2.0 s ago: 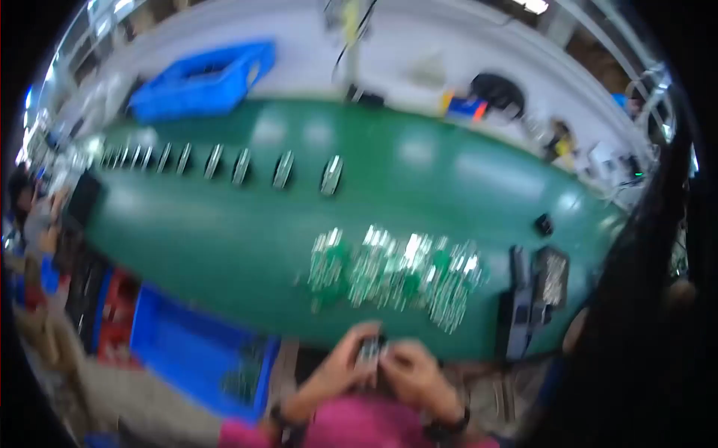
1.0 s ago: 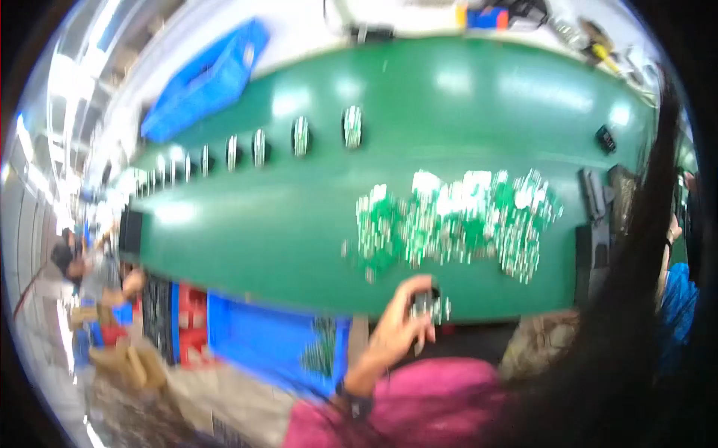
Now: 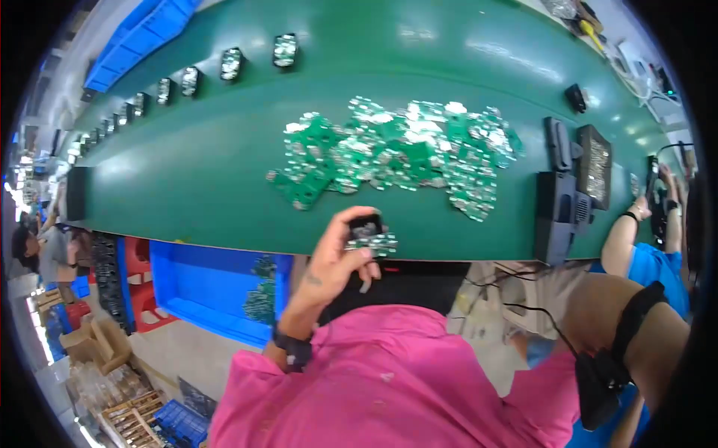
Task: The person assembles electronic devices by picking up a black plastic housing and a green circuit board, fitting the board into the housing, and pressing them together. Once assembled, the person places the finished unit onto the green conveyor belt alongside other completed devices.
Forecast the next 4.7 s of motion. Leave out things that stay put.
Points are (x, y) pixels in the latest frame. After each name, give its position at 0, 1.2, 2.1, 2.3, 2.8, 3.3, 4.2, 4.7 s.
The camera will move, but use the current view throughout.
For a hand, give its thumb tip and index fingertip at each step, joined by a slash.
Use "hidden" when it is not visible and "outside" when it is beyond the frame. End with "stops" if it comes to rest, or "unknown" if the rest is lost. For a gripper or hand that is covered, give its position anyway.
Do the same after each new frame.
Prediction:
black plastic housing: (365, 228) (397, 217) (396, 221) (399, 223) (384, 217) (351, 222) (353, 216) (426, 223)
green circuit board: (374, 244) (389, 236) (398, 242) (400, 244) (390, 233) (360, 233) (355, 236) (424, 244)
left hand: (369, 252)/(368, 210) (393, 242)/(391, 200) (385, 255)/(393, 208) (388, 257)/(397, 210) (378, 242)/(387, 200) (370, 254)/(355, 201) (370, 235)/(359, 198) (409, 243)/(422, 210)
right hand: (594, 282)/(594, 262) (397, 238)/(391, 226) (409, 255)/(409, 253) (411, 254)/(413, 254) (393, 244)/(397, 243) (378, 230)/(383, 230) (370, 240)/(384, 244) (427, 240)/(432, 253)

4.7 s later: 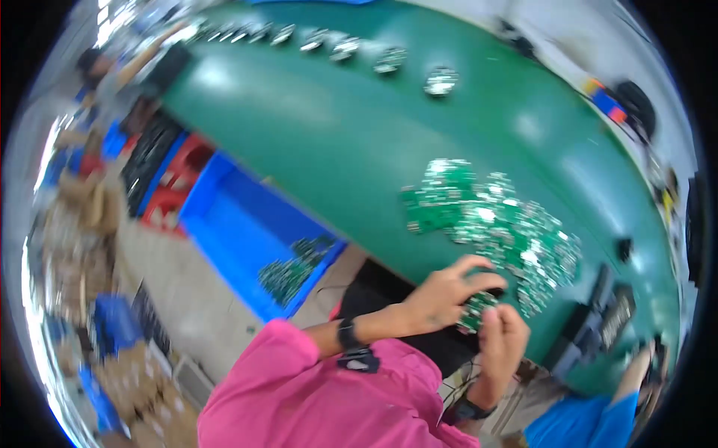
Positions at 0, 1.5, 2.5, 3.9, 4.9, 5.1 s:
black plastic housing: (486, 296) (492, 279) (494, 279) (480, 101) stops
green circuit board: (477, 310) (490, 280) hidden (480, 100) stops
black plastic housing: (625, 249) (625, 249) (625, 249) (625, 249) (470, 291) (432, 277)
left hand: (471, 304)/(498, 284) (472, 282)/(480, 266) (480, 278)/(481, 256) (422, 250)/(421, 247) (476, 314)/(482, 270) (446, 298)/(446, 270)
right hand: (488, 309)/(484, 320) (476, 288)/(490, 270) (493, 285)/(476, 301) (502, 116)/(511, 120) (460, 309)/(480, 281) (463, 291)/(473, 264)

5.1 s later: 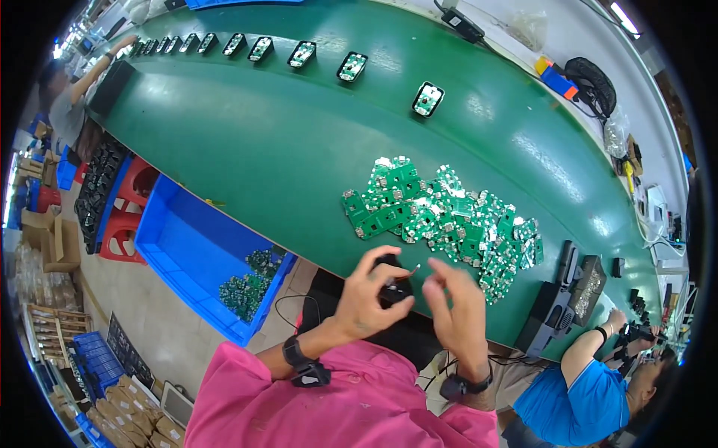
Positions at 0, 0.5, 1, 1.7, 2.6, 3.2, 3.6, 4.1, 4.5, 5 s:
black plastic housing: (392, 281) (340, 259) (369, 251) (401, 268) (419, 268) (418, 268) (419, 270) (416, 278) (419, 284) (419, 290)
green circuit board: hidden (401, 220) (403, 277) (402, 285) (417, 280) (420, 278) (417, 278) (413, 285) (410, 292) (412, 294)
left hand: (408, 300)/(405, 272) (355, 283)/(347, 255) (387, 276)/(382, 269) (401, 304)/(398, 243) (411, 290)/(415, 245) (409, 289)/(411, 242) (411, 292)/(416, 250) (401, 296)/(412, 250) (398, 301)/(418, 261) (403, 305)/(425, 265)
right hand: (424, 293)/(432, 265) (397, 231)/(389, 216) (420, 271)/(411, 263) (419, 278)/(420, 272) (429, 295)/(423, 280) (436, 286)/(434, 281) (432, 286)/(430, 280) (426, 293)/(428, 294) (423, 302)/(425, 302) (421, 305)/(426, 305)

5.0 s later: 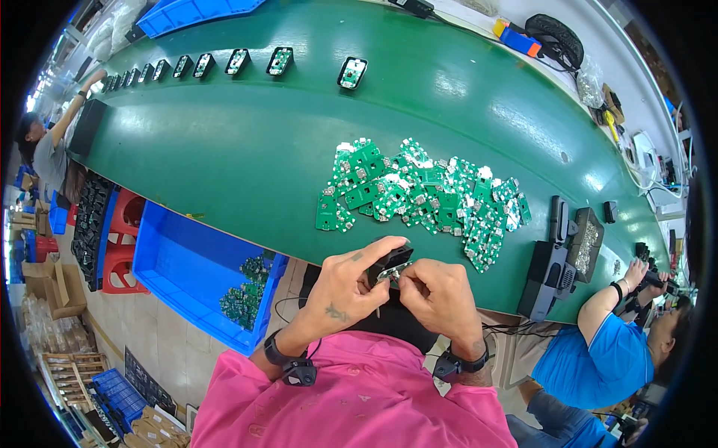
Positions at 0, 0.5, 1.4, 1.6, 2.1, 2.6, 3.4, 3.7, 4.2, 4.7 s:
black plastic housing: (389, 262) (387, 263) (384, 258) (376, 256) (404, 261) (357, 235) (373, 246) (375, 241) (384, 248) (415, 264)
green circuit board: (393, 271) (392, 270) (392, 266) (385, 264) (400, 283) (372, 249) (385, 280) (382, 268) (397, 261) (415, 266)
left hand: (385, 284)/(400, 239) (381, 283)/(396, 241) (381, 277)/(383, 235) (379, 278)/(379, 237) (392, 280)/(410, 251) (369, 264)/(357, 216) (382, 272)/(376, 226) (389, 262)/(375, 217) (380, 257)/(387, 217) (395, 267)/(413, 229)
right hand: (404, 281)/(410, 281) (401, 281)/(405, 283) (400, 279)/(403, 275) (403, 280)/(404, 275) (412, 281)/(412, 277) (388, 254)/(396, 250) (404, 277)/(402, 290) (395, 276)/(397, 287) (407, 264)/(416, 273) (420, 263)/(420, 246)

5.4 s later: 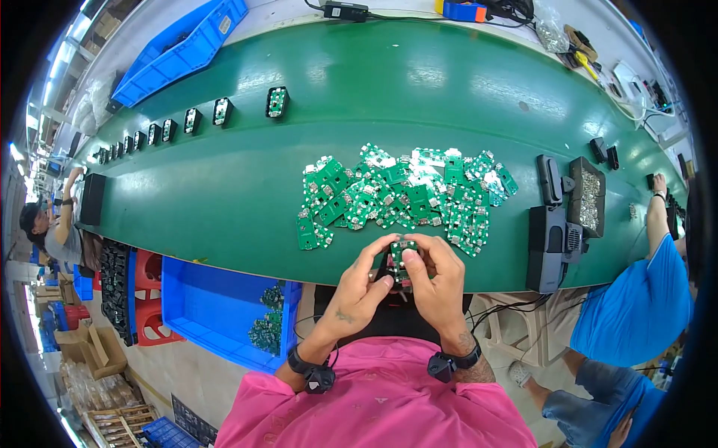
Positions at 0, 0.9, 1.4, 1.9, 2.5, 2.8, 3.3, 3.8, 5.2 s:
black plastic housing: (401, 260) (390, 254) (386, 258) (386, 259) (382, 253) (383, 259) (366, 249) (368, 254) (322, 107)
green circuit board: (401, 260) (387, 274) (385, 278) (387, 262) (382, 251) (376, 250) (366, 249) (366, 253) (322, 105)
left hand: (385, 282)/(386, 235) (379, 268)/(379, 231) (375, 271)/(376, 230) (377, 271)/(375, 235) (376, 255)/(378, 235) (382, 272)/(379, 255) (361, 245)/(368, 227) (362, 239)/(379, 228) (321, 256)/(308, 242)
right hand: (407, 255)/(407, 241) (398, 267)/(397, 276) (396, 268)/(398, 280) (397, 254)/(404, 266) (389, 252)/(388, 229) (386, 268)/(391, 244) (379, 285)/(388, 224) (380, 275)/(383, 237) (328, 101)/(331, 94)

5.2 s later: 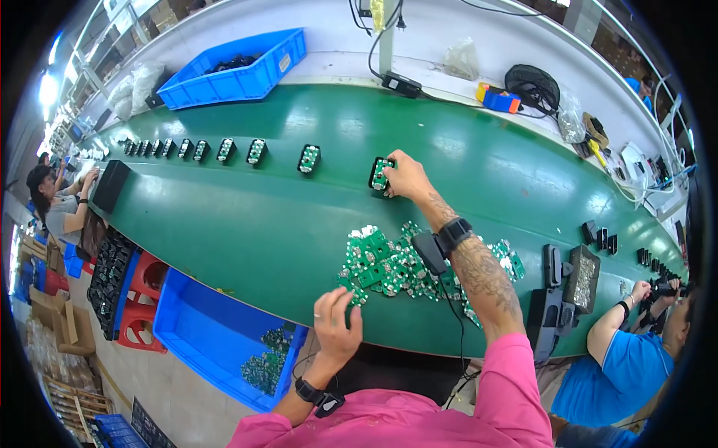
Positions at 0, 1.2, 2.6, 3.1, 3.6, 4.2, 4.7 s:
black plastic housing: (381, 175) (352, 165) stops
green circuit board: (381, 174) (352, 164) stops
black plastic housing: (589, 232) (589, 232) (589, 232) (589, 232) (584, 230) (491, 285) (413, 323)
dark gray device with vents and cables: (549, 321) (549, 320) (546, 296) stops
left hand: (357, 310)/(350, 295) (513, 367)/(545, 314) (513, 335)/(532, 282) (440, 347)/(450, 334) (387, 320)/(386, 318) (451, 341)/(439, 299) (409, 331)/(416, 305)
right hand: (386, 171)/(388, 163) (537, 334)/(570, 315) (541, 299)/(566, 287) (590, 320)/(601, 309) (580, 237)/(591, 237) (491, 315)/(501, 309) (473, 303)/(491, 285)

